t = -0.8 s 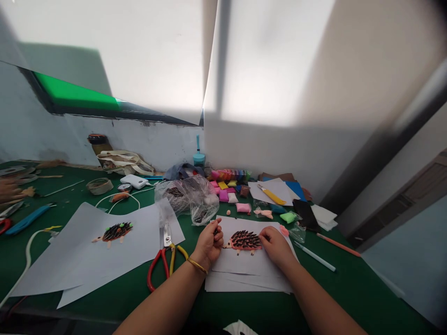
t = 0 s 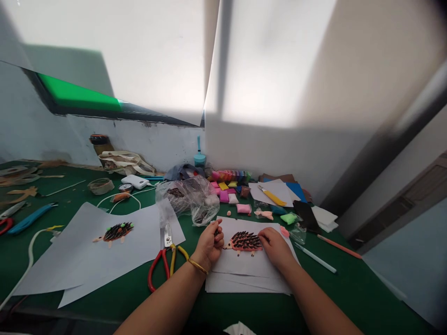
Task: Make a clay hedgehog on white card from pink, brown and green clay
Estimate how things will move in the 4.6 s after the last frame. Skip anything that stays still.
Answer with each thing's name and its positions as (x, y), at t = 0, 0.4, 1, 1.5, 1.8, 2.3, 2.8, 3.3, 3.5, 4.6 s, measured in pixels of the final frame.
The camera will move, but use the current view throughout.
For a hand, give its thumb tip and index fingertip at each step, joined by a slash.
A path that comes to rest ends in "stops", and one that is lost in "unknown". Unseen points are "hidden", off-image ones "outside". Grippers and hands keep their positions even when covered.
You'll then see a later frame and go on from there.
handful of dark sunflower seeds: (217, 233) (217, 233) (229, 244) (232, 249) (219, 235) (218, 234) (218, 234) (218, 234) (218, 234) (227, 243)
dark sunflower seed: hidden hidden hidden (243, 245) (266, 231) (263, 238) (261, 239) (260, 239) (261, 239) hidden
left hand: (219, 222)/(220, 221) (219, 222)/(221, 221) (237, 240)/(242, 226) (241, 240)/(246, 232) (225, 226)/(222, 222) (223, 226)/(221, 223) (223, 226)/(221, 222) (223, 226)/(221, 223) (224, 226)/(221, 223) (233, 230)/(236, 224)
right hand: (262, 236)/(258, 238) (262, 237)/(259, 240) (247, 236)/(238, 232) (247, 244)/(245, 244) (269, 228)/(267, 224) (266, 239)/(264, 239) (265, 238)/(262, 239) (264, 239)/(262, 241) (265, 239)/(261, 241) (256, 236)/(251, 235)

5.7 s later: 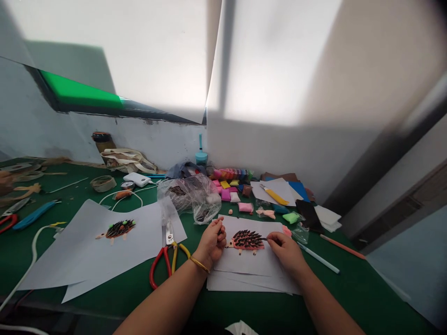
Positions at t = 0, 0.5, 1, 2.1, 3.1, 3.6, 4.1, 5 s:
handful of dark sunflower seeds: (219, 232) (220, 232) (220, 232) (220, 232) (235, 248) (218, 231) stops
dark sunflower seed: hidden hidden hidden hidden (243, 239) (267, 243) stops
left hand: (224, 220)/(222, 219) (224, 221)/(223, 219) (224, 221)/(223, 219) (226, 220)/(224, 220) (242, 240)/(248, 231) (223, 225)/(221, 219) stops
right hand: (270, 239)/(268, 241) (269, 242)/(265, 244) (267, 243)/(263, 243) (268, 241)/(265, 245) (247, 239)/(246, 243) (272, 242)/(272, 246) (268, 243)/(269, 248) (268, 243)/(268, 248)

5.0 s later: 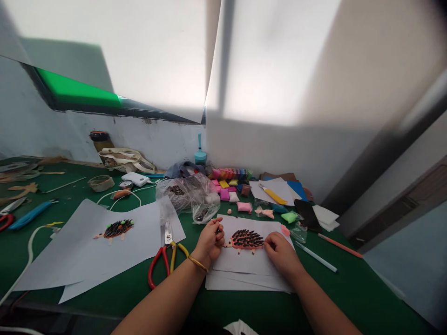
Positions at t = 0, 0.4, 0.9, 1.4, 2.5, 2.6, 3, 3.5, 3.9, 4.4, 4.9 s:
handful of dark sunflower seeds: (217, 231) (217, 231) (220, 232) (228, 238) hidden hidden hidden hidden hidden hidden hidden
left hand: (222, 224)/(221, 219) (221, 221)/(221, 219) (224, 221)/(223, 219) (234, 229)/(236, 227) (219, 219)/(217, 220) stops
right hand: (266, 242)/(266, 247) (265, 242)/(267, 247) (263, 245)/(256, 242) (257, 242)/(250, 238) (245, 242)/(243, 243) (245, 240)/(241, 241) (239, 235)/(237, 238) (252, 235)/(249, 237) (263, 240)/(262, 243) (247, 243)/(245, 246) (245, 243)/(243, 245)

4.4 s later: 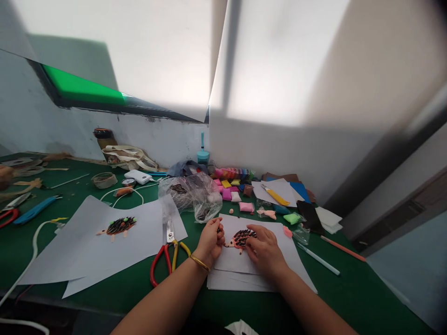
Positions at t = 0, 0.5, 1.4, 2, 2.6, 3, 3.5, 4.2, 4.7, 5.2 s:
left hand: (222, 220)/(221, 219) (223, 221)/(221, 219) (238, 234)/(242, 233) (238, 234)/(241, 232) (241, 236)/(242, 238) (219, 217)/(221, 216) (214, 220)/(214, 215) (225, 219)/(226, 217) (242, 231)/(246, 232) (222, 221)/(222, 218)
right hand: (250, 243)/(247, 246) (248, 243)/(246, 245) (269, 236)/(267, 235) (263, 245)/(261, 245) (263, 244)/(261, 245) (272, 235)/(268, 235) (275, 236)/(269, 233) (270, 236)/(265, 231) (242, 240)/(238, 240) (274, 234)/(270, 228)

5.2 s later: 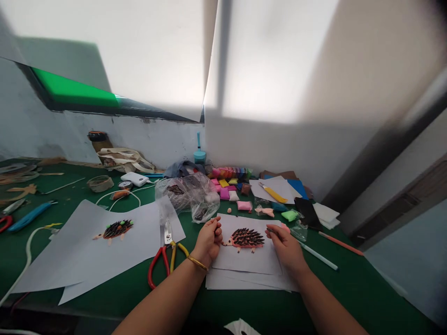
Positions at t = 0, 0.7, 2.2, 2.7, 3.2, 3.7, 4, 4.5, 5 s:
dark sunflower seed: (267, 230) (264, 245) (266, 243) (263, 243) (262, 242) hidden hidden hidden hidden
right hand: (271, 232)/(267, 226) (270, 246)/(267, 249) (272, 244)/(271, 248) (266, 243)/(264, 248) (265, 244)/(262, 248) (271, 243)/(269, 245) (268, 245)/(265, 247) stops

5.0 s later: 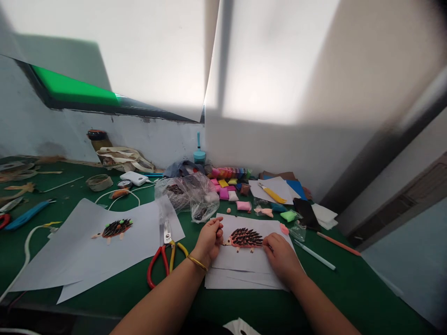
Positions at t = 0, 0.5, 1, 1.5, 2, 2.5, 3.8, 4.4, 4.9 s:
left hand: (222, 222)/(222, 218) (217, 217)/(219, 217) (211, 207)/(213, 206) (222, 216)/(221, 215) (224, 218)/(223, 221) stops
right hand: (266, 244)/(264, 248) (272, 232)/(267, 226) (267, 231)/(265, 230) (271, 223)/(270, 225) (273, 221)/(272, 221) stops

